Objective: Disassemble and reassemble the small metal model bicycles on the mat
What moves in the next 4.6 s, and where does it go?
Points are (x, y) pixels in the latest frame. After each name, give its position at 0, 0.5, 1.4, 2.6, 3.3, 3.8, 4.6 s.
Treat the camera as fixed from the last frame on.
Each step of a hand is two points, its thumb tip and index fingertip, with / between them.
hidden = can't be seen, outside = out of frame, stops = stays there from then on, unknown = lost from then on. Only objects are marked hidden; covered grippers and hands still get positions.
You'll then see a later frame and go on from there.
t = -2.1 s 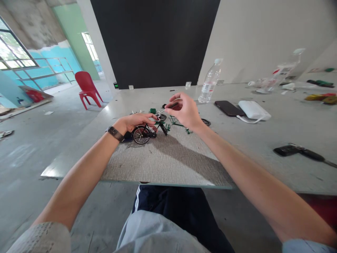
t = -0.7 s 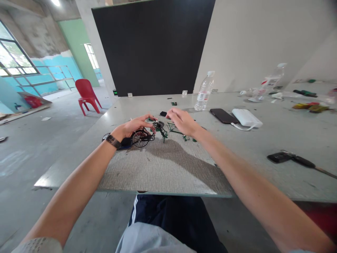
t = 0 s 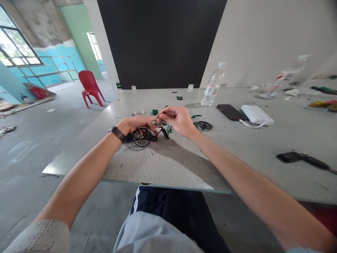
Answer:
black model bicycle: (150, 134) (150, 135) (150, 134) (153, 133) (158, 126) stops
small black screwdriver: hidden hidden hidden (169, 119) (175, 114) (179, 112) (177, 113)
left hand: (158, 130)/(164, 124) (157, 130)/(164, 125) (157, 129)/(163, 126) (159, 129)/(167, 123) (164, 113)/(167, 105) (162, 110)/(164, 107) (165, 113)/(165, 115)
right hand: (159, 116)/(158, 117) (157, 117)/(158, 119) (158, 121)/(151, 120) (160, 119)/(159, 121) (181, 96)/(177, 101) (166, 114)/(170, 112) (167, 113)/(176, 119)

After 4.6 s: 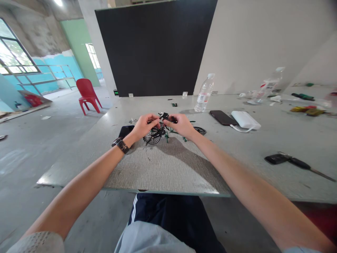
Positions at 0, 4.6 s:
black model bicycle: (155, 132) (158, 125)
small black screwdriver: (172, 120) (254, 155)
right hand: (162, 120)/(171, 125) (239, 157)/(212, 157)

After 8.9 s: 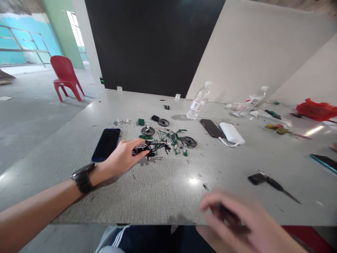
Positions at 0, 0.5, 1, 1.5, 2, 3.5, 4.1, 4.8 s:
small black screwdriver: (227, 216) (172, 142) (182, 124) (185, 129) hidden (197, 133) (203, 132) (201, 132)
loose black spoked model wheel: (190, 142) (190, 142) (190, 142) (190, 142) hidden (192, 143) (197, 138) (197, 142)
right hand: (205, 216)/(197, 212) (161, 148)/(160, 145) (173, 125)/(172, 124) (181, 129)/(177, 129) (171, 130)/(165, 130) (188, 141)/(188, 134) (195, 134)/(194, 131) (193, 136)/(193, 135)

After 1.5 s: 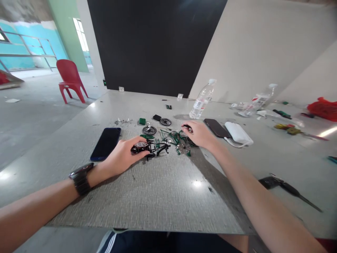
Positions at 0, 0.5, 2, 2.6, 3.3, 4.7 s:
small black screwdriver: (188, 129) hidden (201, 133) (207, 131) (205, 131) (163, 145)
loose black spoked model wheel: (192, 142) hidden (196, 142) (201, 137) (201, 141) (200, 141)
left hand: (148, 151)/(147, 144) (149, 153)/(148, 145) (149, 154)/(148, 146) (149, 154)/(147, 146) (149, 154)/(147, 146) (122, 136)/(121, 123)
right hand: (183, 128)/(180, 128) (173, 129)/(167, 130) (191, 141)/(191, 134) (199, 134)/(197, 131) (197, 135)/(197, 135) (151, 151)/(153, 150)

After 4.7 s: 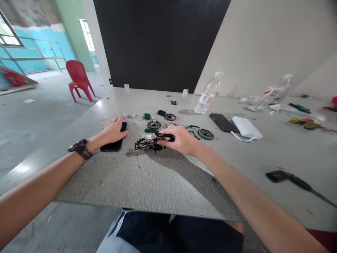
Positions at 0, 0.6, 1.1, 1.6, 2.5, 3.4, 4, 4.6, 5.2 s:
left hand: (128, 130)/(127, 118) (130, 129)/(129, 121) (125, 120)/(125, 116) (156, 147)/(155, 135) (113, 119)/(120, 114) (155, 143)/(157, 128) (135, 129)/(135, 115) (121, 127)/(121, 112) (111, 119)/(121, 113)
right hand: (156, 142)/(158, 142) (157, 142)/(157, 142) (156, 142)/(157, 142) (155, 140)/(158, 143) (157, 138)/(158, 137) (159, 137)/(159, 136) (160, 137)/(160, 137) (160, 137)/(159, 136) (164, 134)/(162, 135)

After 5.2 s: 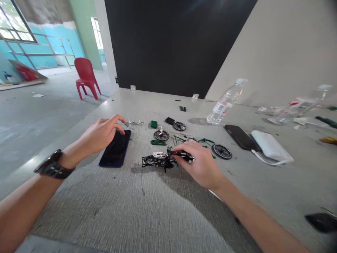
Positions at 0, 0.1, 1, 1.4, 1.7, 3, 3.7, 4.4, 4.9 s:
small black screwdriver: (184, 155) (184, 155) (184, 155) (183, 155) (185, 155) (217, 137) (216, 151) (188, 138) hidden
left hand: (114, 130)/(125, 123) (115, 131)/(126, 123) (120, 132)/(129, 126) (120, 132)/(129, 126) (120, 137)/(131, 131) (155, 164)/(156, 157) (154, 163)/(153, 160) (155, 166)/(156, 160) (156, 165)/(158, 159)
right hand: (174, 154)/(171, 154) (175, 154)/(171, 154) (177, 153)/(174, 154) (177, 153)/(173, 153) (177, 153)/(173, 153) (204, 135)/(199, 135) (203, 152)/(201, 151) (180, 137)/(176, 138) (165, 127)/(161, 132)

